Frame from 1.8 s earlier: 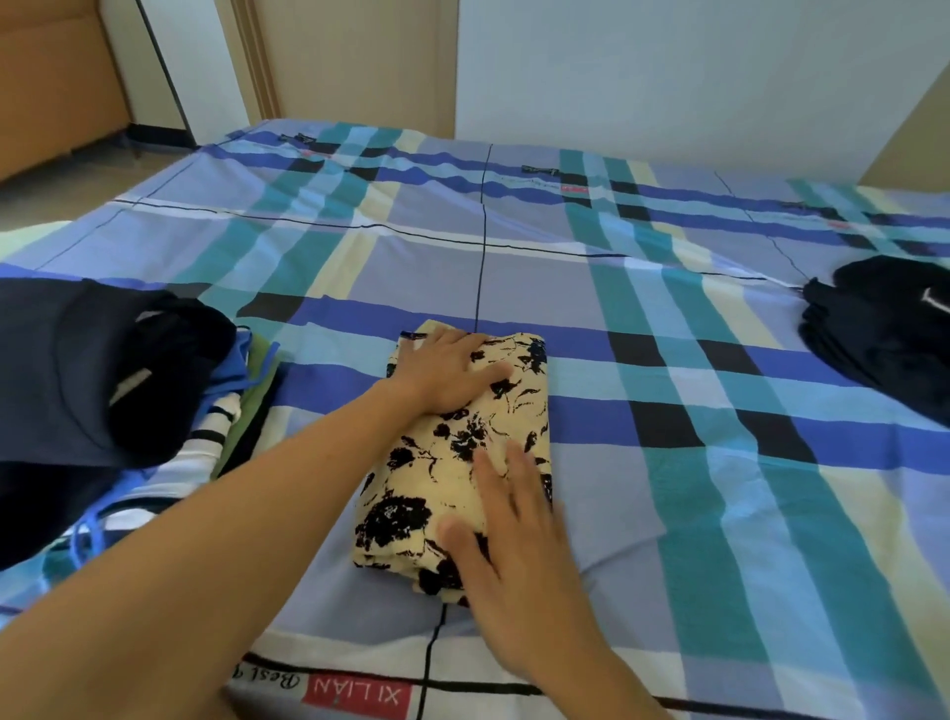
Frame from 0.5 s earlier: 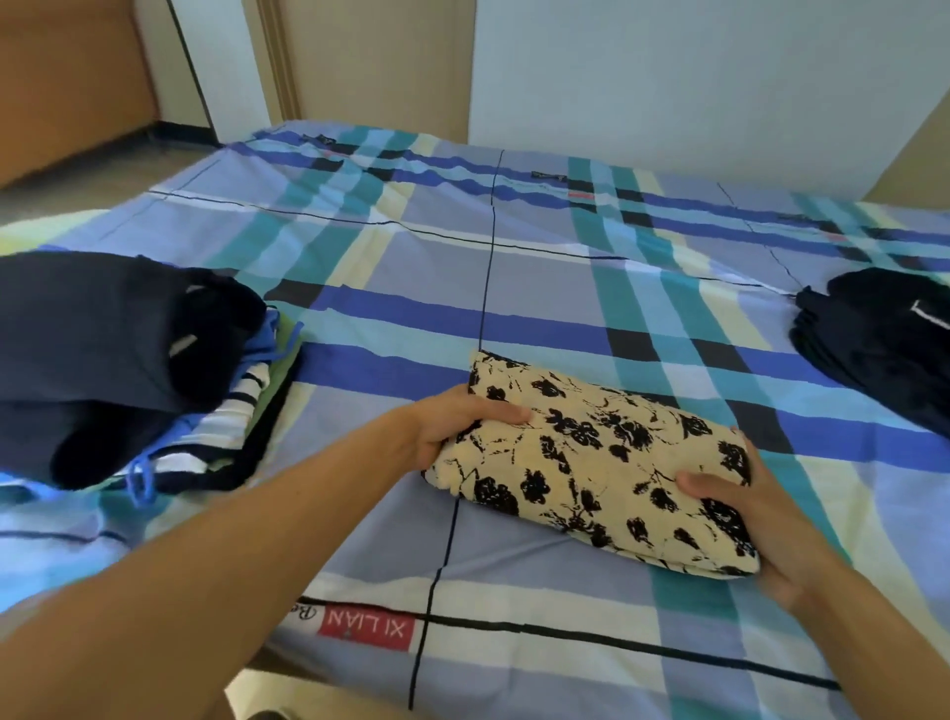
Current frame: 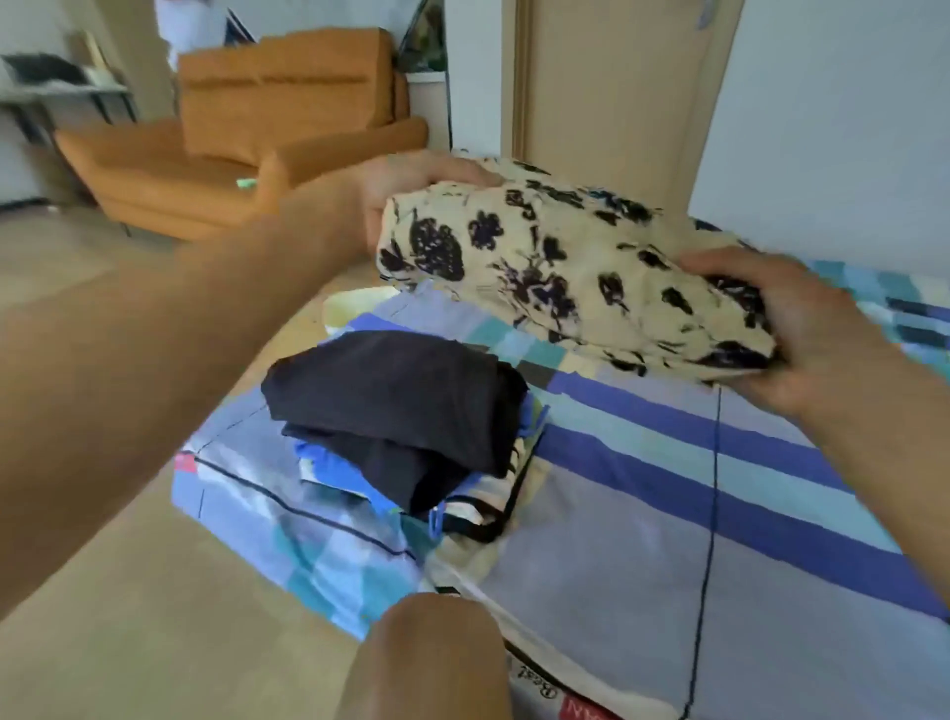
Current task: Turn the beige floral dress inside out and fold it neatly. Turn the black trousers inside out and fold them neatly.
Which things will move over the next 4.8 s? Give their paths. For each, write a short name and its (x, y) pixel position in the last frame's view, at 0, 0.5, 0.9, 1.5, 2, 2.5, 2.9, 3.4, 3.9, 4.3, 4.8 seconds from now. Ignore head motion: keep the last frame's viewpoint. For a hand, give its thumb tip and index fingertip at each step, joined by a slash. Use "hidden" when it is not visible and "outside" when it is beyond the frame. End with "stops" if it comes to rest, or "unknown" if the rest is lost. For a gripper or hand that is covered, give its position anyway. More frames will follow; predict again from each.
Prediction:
beige floral dress: (572, 275) (382, 379) (618, 411) stops
right hand: (655, 259)/(650, 258) (450, 357)/(544, 336) (378, 352)/(424, 305) (403, 376)/(457, 334) (569, 332)/(586, 279) outside outside outside outside outside outside/(946, 576)

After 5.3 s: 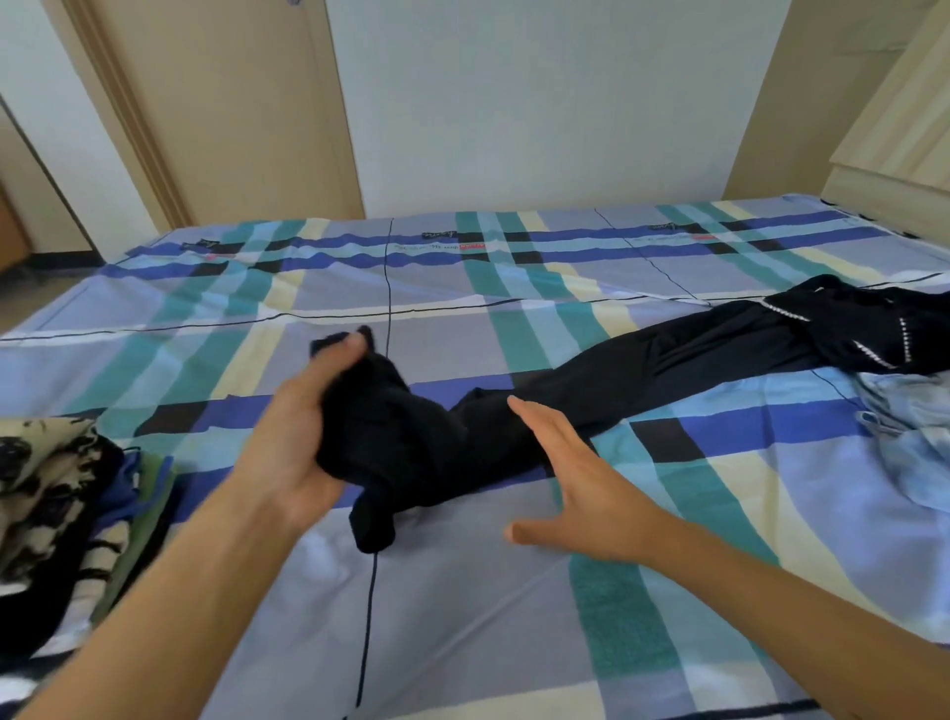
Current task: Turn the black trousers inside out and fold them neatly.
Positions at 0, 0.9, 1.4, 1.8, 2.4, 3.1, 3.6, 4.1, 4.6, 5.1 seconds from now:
black trousers: (512, 423) (492, 406) (454, 433) (487, 484) (493, 464) (508, 475) (527, 246) outside outside outside
left hand: (370, 349)/(389, 355) (344, 352)/(396, 311) (319, 353)/(339, 314) (451, 406)/(443, 367) (283, 400)/(320, 351) (331, 391)/(337, 391) (165, 74)/(161, 84) unknown
right hand: (500, 530)/(510, 396) (558, 399)/(551, 394) (545, 431)/(505, 342) (487, 458)/(478, 406) (582, 431)/(588, 395) (594, 497)/(571, 439) (680, 131)/(640, 145) outside unknown

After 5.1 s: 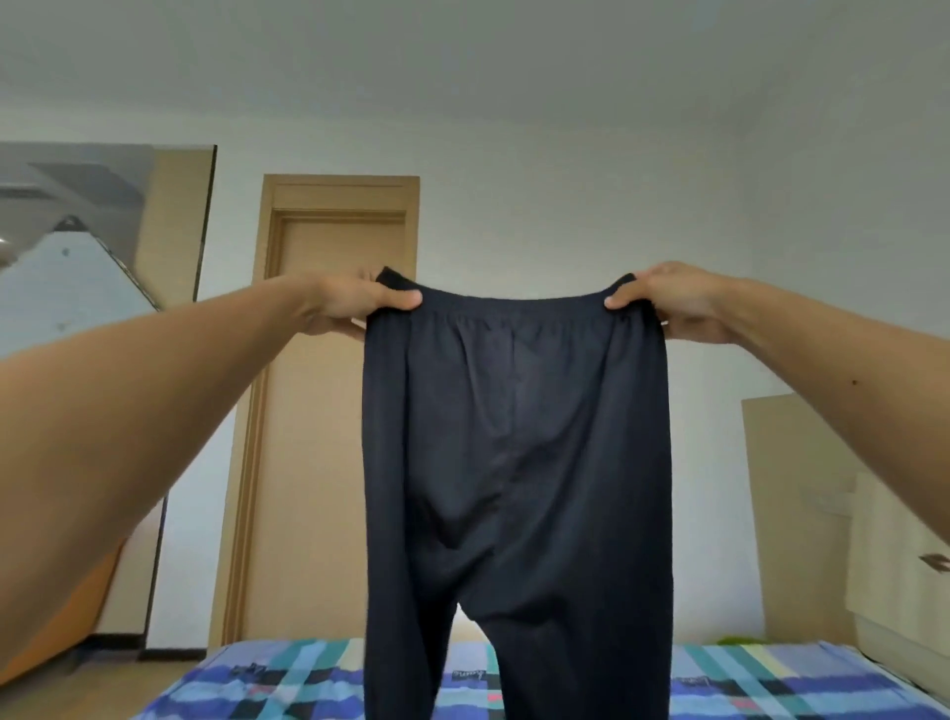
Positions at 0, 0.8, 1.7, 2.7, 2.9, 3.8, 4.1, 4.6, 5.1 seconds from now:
black trousers: (520, 512) (483, 634) (509, 714) (811, 473) (795, 597) outside outside outside outside
left hand: (426, 301)/(415, 310) (485, 414)/(494, 408) (511, 437)/(506, 442) (506, 472)/(494, 472) (495, 587)/(493, 586) outside outside outside outside
right hand: (607, 310)/(603, 309) (530, 381)/(514, 385) outside/(492, 695) (808, 406)/(848, 416) (781, 527)/(806, 533) outside outside outside outside

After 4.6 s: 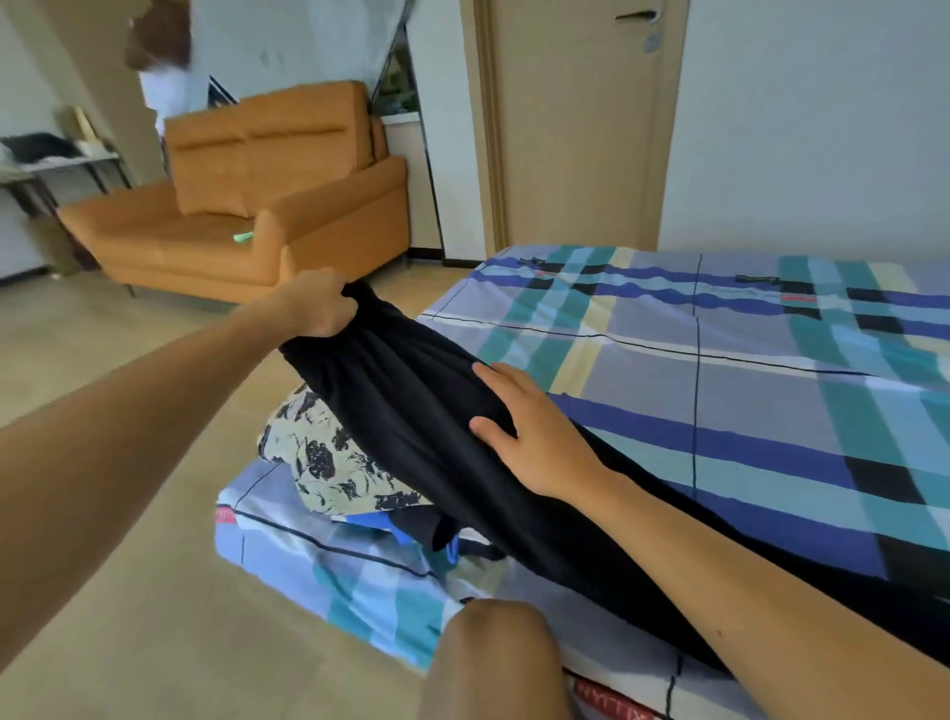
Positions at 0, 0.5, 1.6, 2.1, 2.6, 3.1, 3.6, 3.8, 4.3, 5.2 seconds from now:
black trousers: (527, 512) (582, 550) outside (905, 709) (935, 705) (941, 708) (943, 660) (923, 658) (902, 662) (940, 681)
left hand: (345, 300)/(331, 309) (426, 341)/(408, 303) outside outside outside outside outside outside outside outside
right hand: (473, 414)/(477, 361) (580, 459)/(585, 401) outside outside outside outside outside outside outside outside

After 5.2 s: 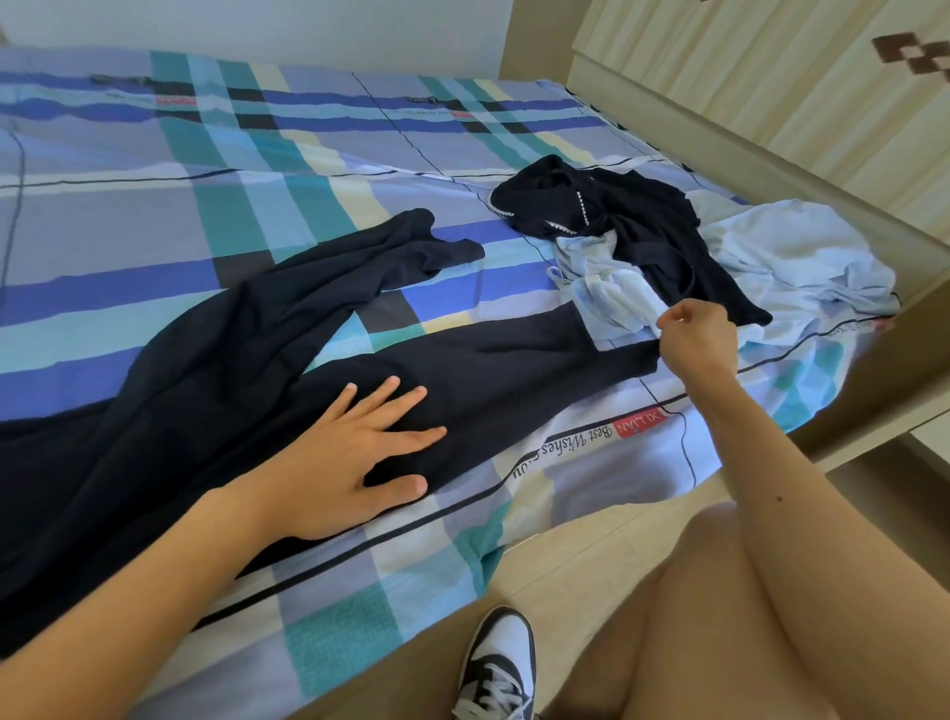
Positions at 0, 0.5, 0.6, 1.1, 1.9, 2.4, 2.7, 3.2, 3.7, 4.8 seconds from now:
black trousers: (237, 438) (233, 484) (230, 469) (234, 518) (243, 517) (257, 467) (261, 467) (253, 481) (245, 439) (259, 466)
left hand: (423, 479)/(449, 425) (317, 344)/(273, 311) (303, 346)/(263, 316) (383, 421)/(372, 439) (289, 443)/(263, 437) (235, 376)/(220, 391) (202, 414)/(186, 387) (190, 465)/(167, 477) outside (149, 496)/(187, 469)
right hand: (677, 327)/(662, 327) (497, 334)/(501, 321) (488, 343)/(490, 331) (511, 295)/(518, 282) (394, 299)/(411, 277) (571, 199)/(584, 204) (630, 227)/(637, 215) (590, 298)/(595, 284) (634, 214)/(640, 171) (597, 334)/(609, 345)

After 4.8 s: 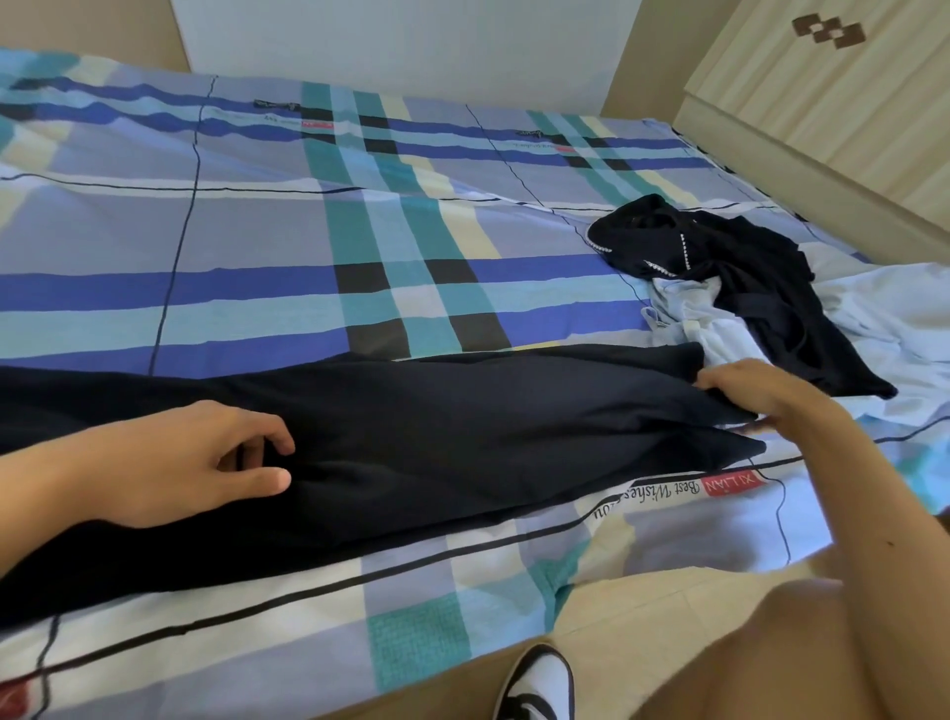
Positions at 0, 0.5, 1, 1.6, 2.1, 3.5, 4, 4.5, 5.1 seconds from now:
black trousers: (356, 460) (352, 420) (398, 419) (420, 421) (398, 445) (349, 428) (431, 419) (418, 420) (559, 380)
left hand: (280, 472)/(301, 452) (380, 496)/(403, 422) (413, 531)/(440, 451) (404, 530)/(438, 469) (319, 333)/(370, 375) (328, 396)/(303, 372) (322, 469)/(300, 381) (175, 344)/(185, 304) (669, 227)/(665, 244)
right hand: (692, 382)/(703, 396) (701, 336)/(721, 311) (734, 382)/(758, 385) (796, 351)/(802, 359) (483, 326)/(474, 264) (564, 345)/(603, 302) (496, 449)/(492, 364) (501, 443)/(493, 427) (654, 243)/(610, 240)

